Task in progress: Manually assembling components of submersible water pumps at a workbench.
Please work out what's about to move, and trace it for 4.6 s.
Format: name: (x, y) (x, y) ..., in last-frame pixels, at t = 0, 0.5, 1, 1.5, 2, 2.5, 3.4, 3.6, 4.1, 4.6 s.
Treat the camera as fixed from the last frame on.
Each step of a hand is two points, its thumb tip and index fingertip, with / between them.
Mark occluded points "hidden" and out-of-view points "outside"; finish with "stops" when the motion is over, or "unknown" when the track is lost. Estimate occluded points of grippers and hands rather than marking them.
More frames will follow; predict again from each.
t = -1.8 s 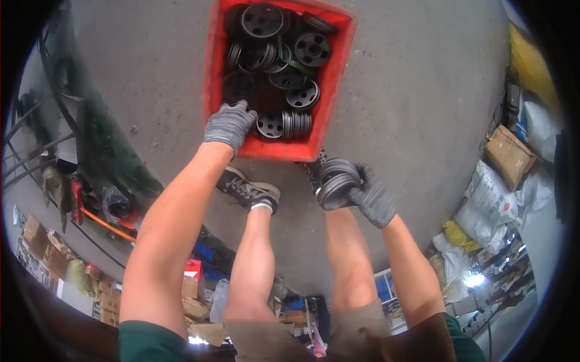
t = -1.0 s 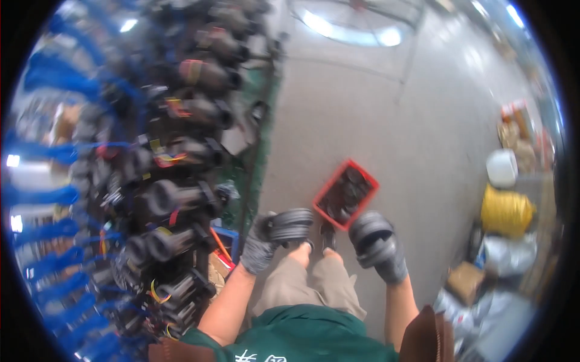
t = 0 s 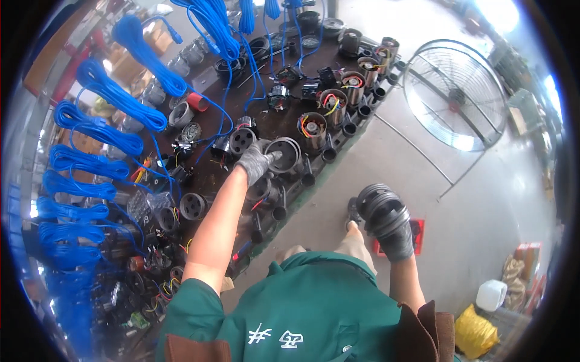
gray round pump end cap: (282, 155) (298, 128) (308, 121) stops
gray round pump end cap: (374, 199) (391, 134) (360, 117) (338, 101) (330, 105) (329, 107) (333, 89) stops
gray round pump end cap: (382, 211) (403, 135) (375, 114) (357, 94) (346, 82) (349, 79) (355, 74) stops
gray round pump end cap: (390, 222) (413, 140) (389, 117) (367, 97) (354, 83) (344, 74) (366, 66) (369, 61) stops
left hand: (280, 153)/(277, 147) (288, 126)/(285, 123) (307, 126)/(288, 107) (345, 125)/(340, 88) (341, 120)/(324, 92) (338, 123)/(318, 95) (341, 102)/(328, 70) (377, 89)/(370, 72) (357, 216)/(356, 212) (349, 237)/(346, 234)
right hand: (373, 222)/(376, 204) (400, 144)/(395, 133) (375, 129)/(370, 122) (368, 100)/(353, 97) (353, 83)/(344, 74) (348, 76)/(343, 68) (370, 65)/(370, 60) (413, 74)/(412, 71) (396, 257)/(397, 259) (381, 252)/(380, 251)

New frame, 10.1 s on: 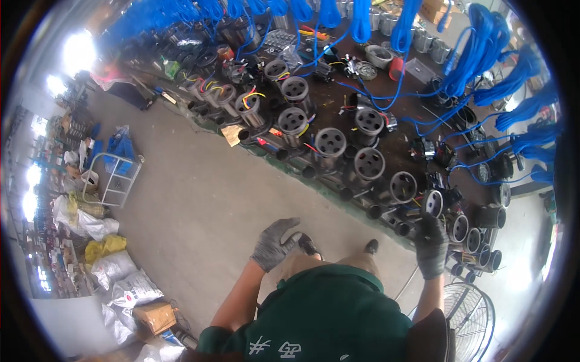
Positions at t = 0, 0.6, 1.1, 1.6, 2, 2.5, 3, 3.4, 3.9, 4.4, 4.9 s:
gray round pump end cap: (276, 69) (276, 69) (280, 79) (252, 53) (248, 59) (252, 62) (261, 66) (265, 65) (268, 67) (276, 68) (283, 75)
left hand: (299, 234)/(298, 220) (221, 138)/(220, 124) (268, 87)/(297, 75) (255, 60)/(264, 49) (254, 64)/(256, 55) (247, 56)/(262, 64) (263, 61)/(271, 65) (267, 60)/(273, 63) (271, 67)/(276, 63) (279, 82)/(281, 53) (284, 89)/(289, 58)
right hand: (420, 228)/(423, 216) (314, 136)/(314, 123) (307, 121)/(311, 107) (297, 88)/(293, 81) (303, 91)/(296, 91) (288, 74)/(289, 72) (283, 71)/(285, 69) (279, 68)/(283, 68) (282, 72)/(282, 69) (291, 79)/(291, 73) (288, 74)/(285, 71)

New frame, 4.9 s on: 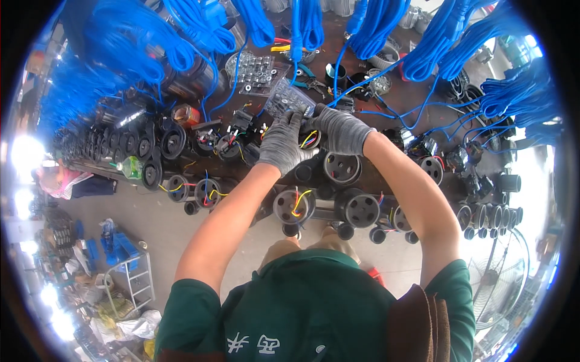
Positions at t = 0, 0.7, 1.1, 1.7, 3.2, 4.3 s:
gray round pump end cap: (343, 167) (343, 167) (343, 167) (343, 167) (299, 162) (318, 149)
cylindrical pump housing with wires: (308, 152) (308, 152) (309, 151) (311, 147) (324, 159) (324, 159)
cylindrical pump housing with wires: (341, 178) (341, 178) (341, 178) (341, 178) (341, 171) (376, 184)
left hand: (313, 152)/(299, 106) (317, 149)/(300, 114) (316, 156)/(297, 125) (310, 158)/(296, 120) (303, 175)/(291, 137) (313, 136)/(319, 134)
right hand: (309, 130)/(303, 126) (297, 119)/(306, 124) (299, 119)/(303, 124) (324, 131)/(327, 121) (328, 179)/(333, 171) (348, 160)/(348, 157)

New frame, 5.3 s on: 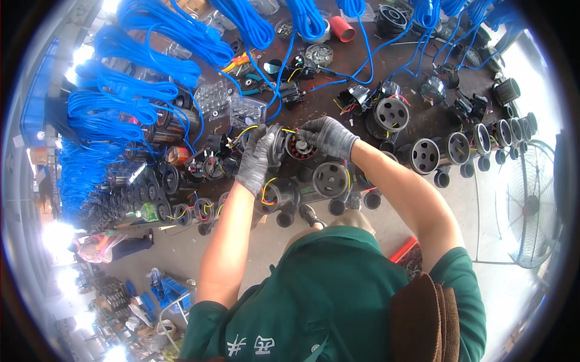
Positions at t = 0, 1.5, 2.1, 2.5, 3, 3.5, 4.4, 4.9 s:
gray round pump end cap: (275, 145) (305, 142) (302, 143) (305, 144) (298, 146) stops
gray round pump end cap: (330, 179) (330, 179) (330, 179) (330, 179) (329, 179) (280, 184) (291, 190) (294, 193)
cylindrical pump housing with wires: (302, 146) (302, 146) (302, 146) (313, 152) (306, 153) stops
left hand: (269, 133)/(269, 124) (312, 161)/(294, 108) (312, 166)/(298, 128) (314, 165)/(301, 124) (334, 198)/(329, 157) (301, 200)/(270, 166) (288, 191)/(297, 172) (294, 196)/(296, 174)
right hand: (298, 134)/(300, 132) (309, 134)/(310, 129) (305, 129)/(312, 127) (352, 150)/(357, 147) (360, 175)/(342, 157) (349, 172)/(341, 165) (343, 155)/(344, 147) (336, 161)/(341, 153)

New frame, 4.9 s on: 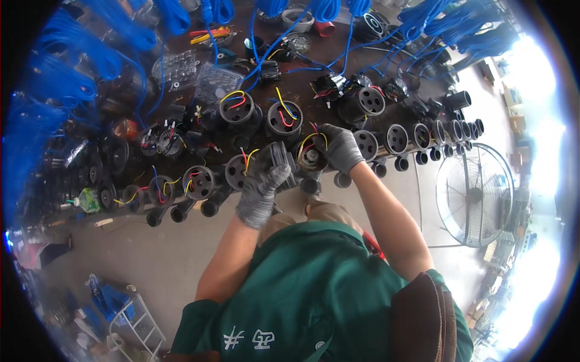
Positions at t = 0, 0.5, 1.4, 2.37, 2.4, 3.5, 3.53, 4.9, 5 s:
gray round pump end cap: (282, 165) (276, 168) (271, 175) (287, 154) (288, 153) (309, 153) (310, 153) (310, 155) (303, 156)
left hand: (283, 167)/(281, 147) (272, 165)/(268, 151) (264, 177)/(260, 155) (307, 160)/(272, 134) (308, 161)/(271, 133) (325, 166)/(291, 133) (324, 168)/(292, 136) (305, 143)/(301, 137) (299, 144)/(296, 139)
right hand: (315, 139)/(317, 133) (300, 148)/(295, 143) (290, 152)/(280, 148) (300, 143)/(287, 130) (300, 143)/(287, 130) (307, 133)/(307, 131) (305, 133)/(305, 129) (315, 175)/(315, 137) (310, 180)/(311, 132)

